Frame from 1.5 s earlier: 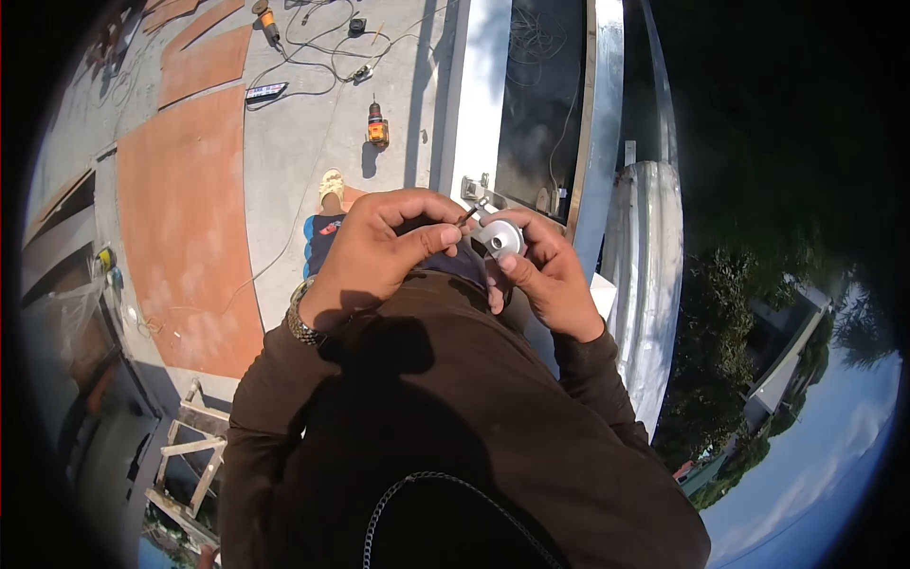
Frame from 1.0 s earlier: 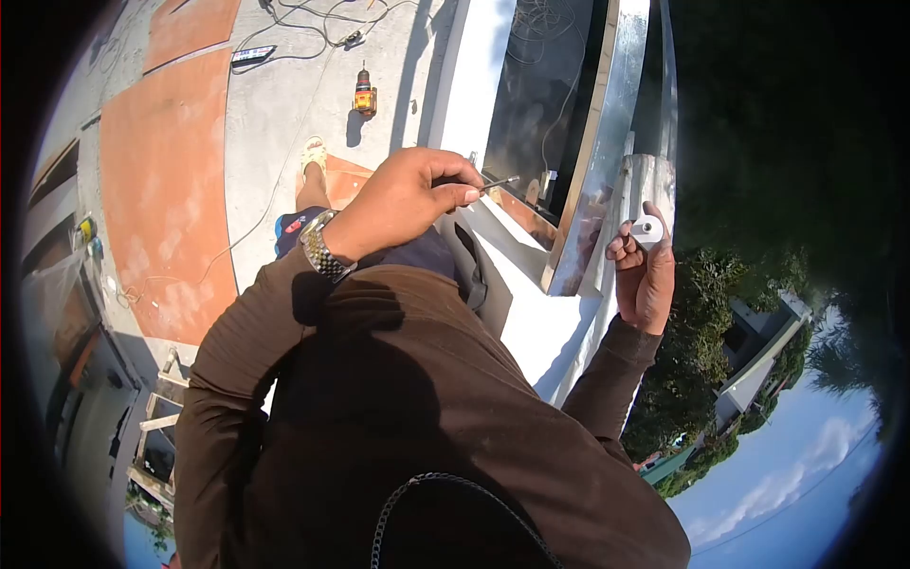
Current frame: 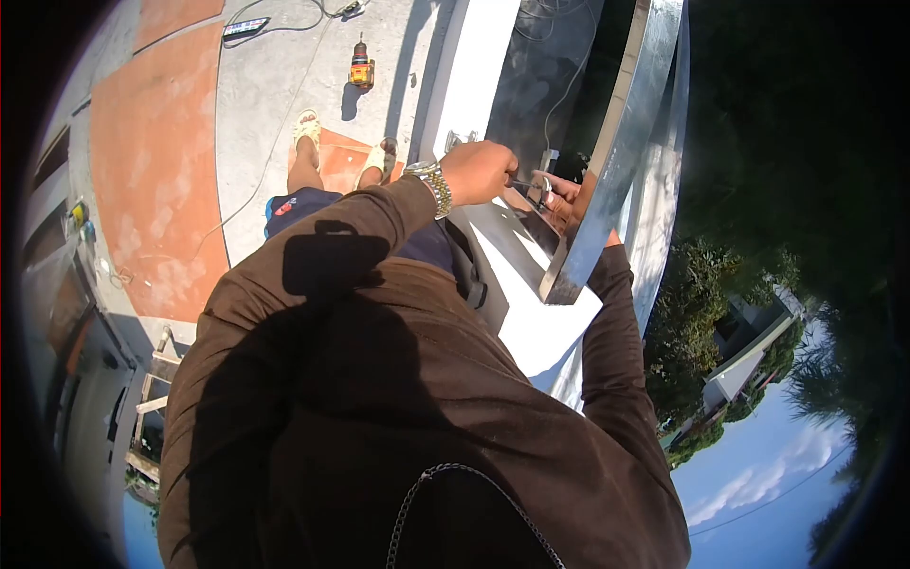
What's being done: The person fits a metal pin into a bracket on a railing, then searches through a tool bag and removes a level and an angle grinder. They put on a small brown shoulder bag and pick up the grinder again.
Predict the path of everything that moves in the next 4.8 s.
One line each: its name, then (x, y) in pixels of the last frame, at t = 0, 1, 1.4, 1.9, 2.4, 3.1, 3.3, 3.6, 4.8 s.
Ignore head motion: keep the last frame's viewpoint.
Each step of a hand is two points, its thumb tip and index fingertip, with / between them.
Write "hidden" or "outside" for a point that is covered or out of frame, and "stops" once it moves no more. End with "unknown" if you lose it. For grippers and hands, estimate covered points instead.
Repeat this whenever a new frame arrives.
left hand: (508, 182)/(506, 182) (508, 182)/(505, 179) (513, 179)/(512, 178) (509, 183)/(508, 180) (515, 183)/(517, 178) (516, 187)/(517, 184) (505, 179)/(506, 175) (342, 82)/(346, 85) (181, 145)/(187, 147)
right hand: (556, 197)/(537, 181) (553, 195)/(545, 182) (554, 196)/(547, 181) (550, 200)/(551, 190) (546, 208)/(550, 196) (546, 202)/(542, 183) (557, 192)/(546, 179) (637, 201)/(625, 182) (431, 78)/(433, 85)

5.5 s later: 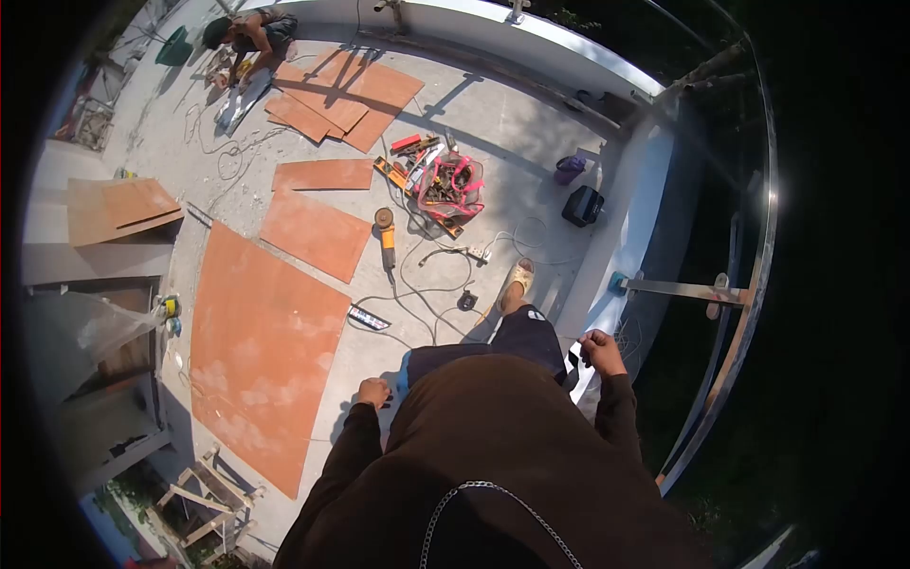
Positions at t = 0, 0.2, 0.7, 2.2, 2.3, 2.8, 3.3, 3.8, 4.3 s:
dark metal pliers: hidden hidden hidden (418, 147) (418, 147) (418, 147) (412, 154) (403, 159) (396, 157)
left hand: (385, 381)/(388, 379) (401, 348)/(402, 346) (451, 215)/(452, 217) (527, 60)/(534, 67) (499, 79)/(503, 84) (461, 138)/(459, 145) (483, 131)/(473, 141) (485, 125)/(475, 136) (488, 118)/(478, 128)
right hand: (584, 338)/(583, 343) (607, 234)/(608, 240) unknown

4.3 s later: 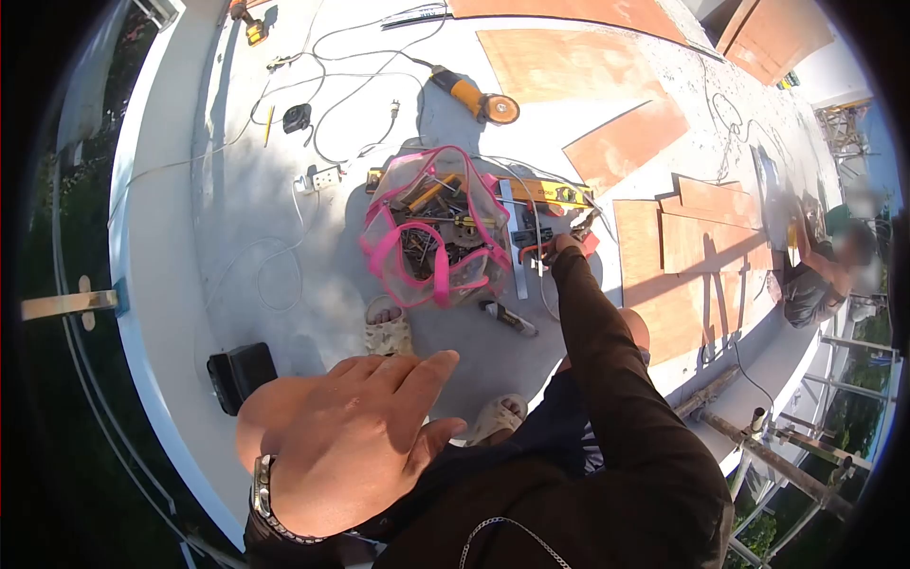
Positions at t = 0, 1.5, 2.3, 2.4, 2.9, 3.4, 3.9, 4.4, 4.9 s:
clear tool bag with pink trim: (434, 225) (423, 228) (440, 231) (439, 229) (431, 232) (423, 234) (411, 234) (422, 232) (436, 228)
metal try square: (513, 238) hidden (533, 247) (563, 261) (597, 214) (406, 220) (429, 231) (439, 264) (439, 264)
left hand: (449, 426)/(449, 359) (410, 371)/(412, 360) (416, 374)/(428, 364) (418, 372)/(429, 364) (413, 368)/(420, 362) (416, 367)/(409, 362) (394, 352)/(395, 346) (399, 343)/(411, 329) (409, 360)/(419, 348)
right hand: (558, 241)/(554, 242) (455, 270)/(449, 255) (547, 237)/(554, 232) (576, 238)/(585, 237) (620, 213)/(622, 212) (465, 225)/(460, 222) (471, 240)/(466, 239) (452, 217)/(449, 212) (548, 205)/(543, 187)

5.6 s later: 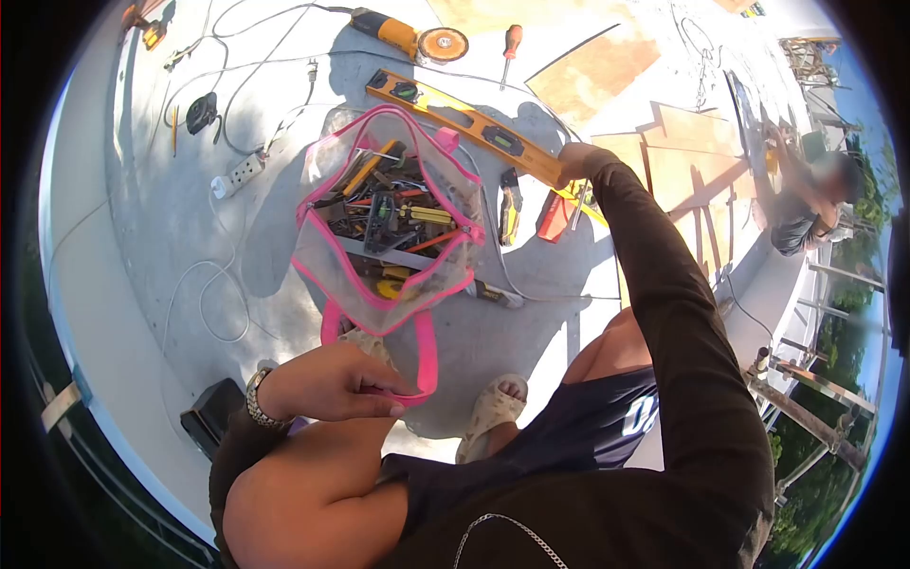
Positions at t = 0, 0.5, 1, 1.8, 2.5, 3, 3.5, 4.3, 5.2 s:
red-handled screwdriver: (509, 50) (503, 49) (438, 102) hidden hidden hidden hidden hidden hidden
black and orange utility knife: (509, 206) (509, 206) (509, 206) (523, 198) (371, 224) (371, 224) (371, 224) hidden hidden
small red box: (555, 216) (555, 216) (555, 216) (555, 216) (555, 216) (555, 216) (555, 219) (502, 224) hidden
silver and black tool: (496, 294) (496, 294) (496, 294) (496, 294) (496, 294) (490, 295) (374, 243) hidden hidden
left hand: (403, 417)/(411, 397) (358, 414)/(362, 409) (362, 407)/(375, 403) (380, 420)/(381, 412) (381, 425)/(383, 414) (383, 420)/(389, 410) (382, 428)/(390, 415) (381, 427)/(394, 415) (204, 223)/(211, 216)
right hand: (562, 174)/(563, 160) (499, 76)/(513, 81) (523, 159)/(524, 169) (519, 228)/(536, 199) (461, 254)/(466, 231) (503, 315)/(510, 300) (524, 236)/(548, 228) (523, 222)/(531, 176) (367, 245)/(370, 199)

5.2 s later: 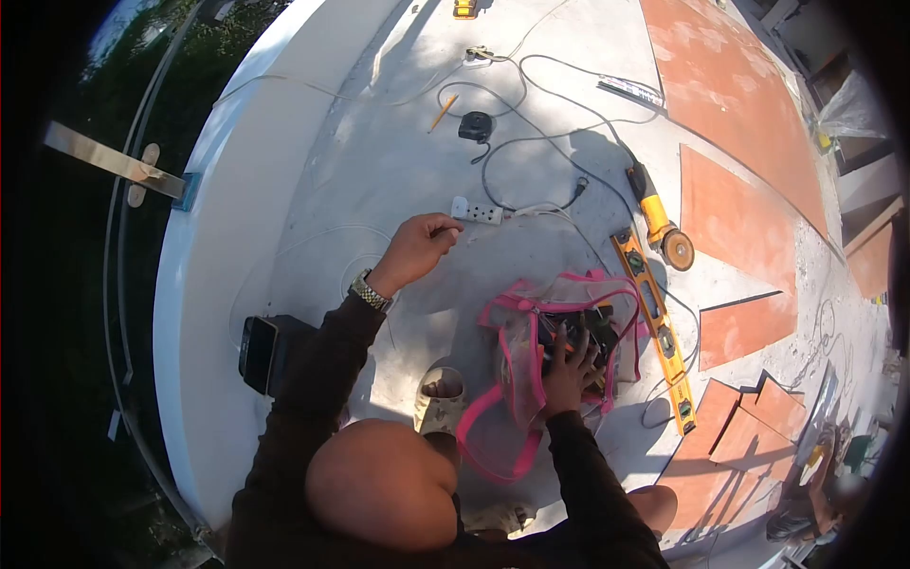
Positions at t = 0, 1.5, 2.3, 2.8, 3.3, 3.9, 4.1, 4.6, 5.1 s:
clear tool bag with pink trim: (563, 346) (578, 348) (547, 373) (551, 372) (559, 425) (557, 378) (563, 373) (610, 404) (624, 453)
black tape measure: (476, 127) (476, 127) (476, 127) (476, 127) (476, 127) (476, 127) (479, 124) (487, 130) (535, 373)
orange pencil: (444, 112) (565, 349) (555, 345) (555, 345) hidden hidden hidden hidden hidden
left hand: (457, 238)/(463, 236) (527, 401)/(545, 390) (453, 421)/(460, 393) (479, 433)/(482, 432) (503, 448)/(512, 440) (476, 149)/(473, 116) (477, 148)/(492, 114) (497, 152)/(505, 120) (515, 422)/(549, 409)
right hand: (543, 358)/(571, 330) (586, 400)/(581, 396) (563, 403)/(579, 372) (583, 384)/(583, 389) (692, 415)/(665, 425) (666, 422)/(661, 415) (666, 425)/(660, 419) (669, 426)/(662, 415) (654, 441)/(650, 430)

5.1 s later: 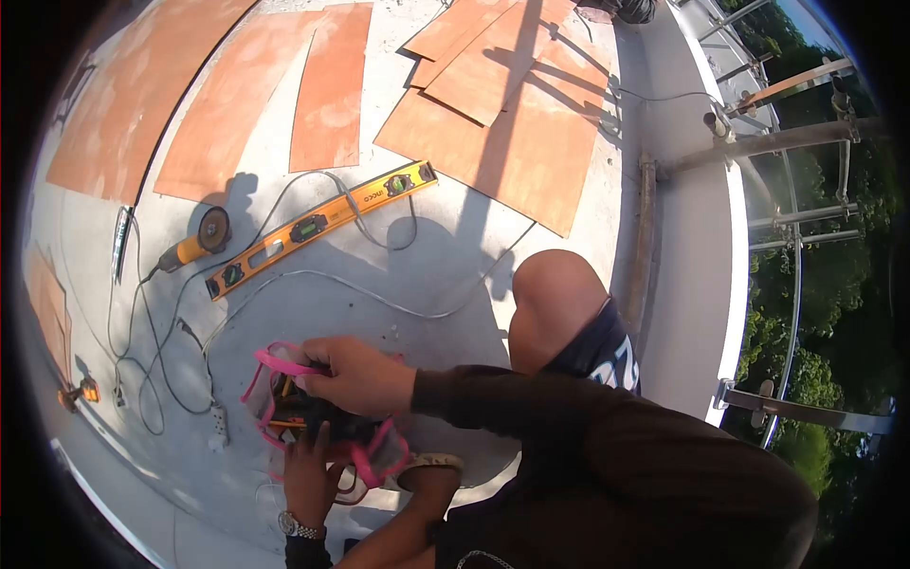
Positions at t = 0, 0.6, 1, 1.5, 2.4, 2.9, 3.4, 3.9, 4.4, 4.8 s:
clear tool bag with pink trim: (324, 422) (324, 416) (310, 434) (310, 445) (303, 463) (303, 463) (303, 463) (311, 446) (285, 506) (277, 511)
yellow spirit level: (316, 225) (316, 225) (312, 226) (303, 229) (248, 501) (275, 449) (292, 440) (309, 432) stops
left hand: (346, 464)/(332, 432) (327, 490)/(312, 470) (377, 550)/(368, 531) (359, 529)/(363, 527) (232, 544)/(217, 516) (243, 476)/(250, 462) (267, 451)/(283, 458) (321, 500)/(338, 503) (311, 535)/(316, 534) (333, 544)/(339, 546)
right hand: (310, 385)/(310, 373) (320, 291)/(321, 290) (377, 214)/(382, 201) (372, 215)/(360, 177) (359, 477)/(314, 445) (385, 448)/(352, 415) (382, 439)/(366, 421) (322, 326)/(327, 339) (245, 352)/(267, 343) (227, 257)/(193, 225)

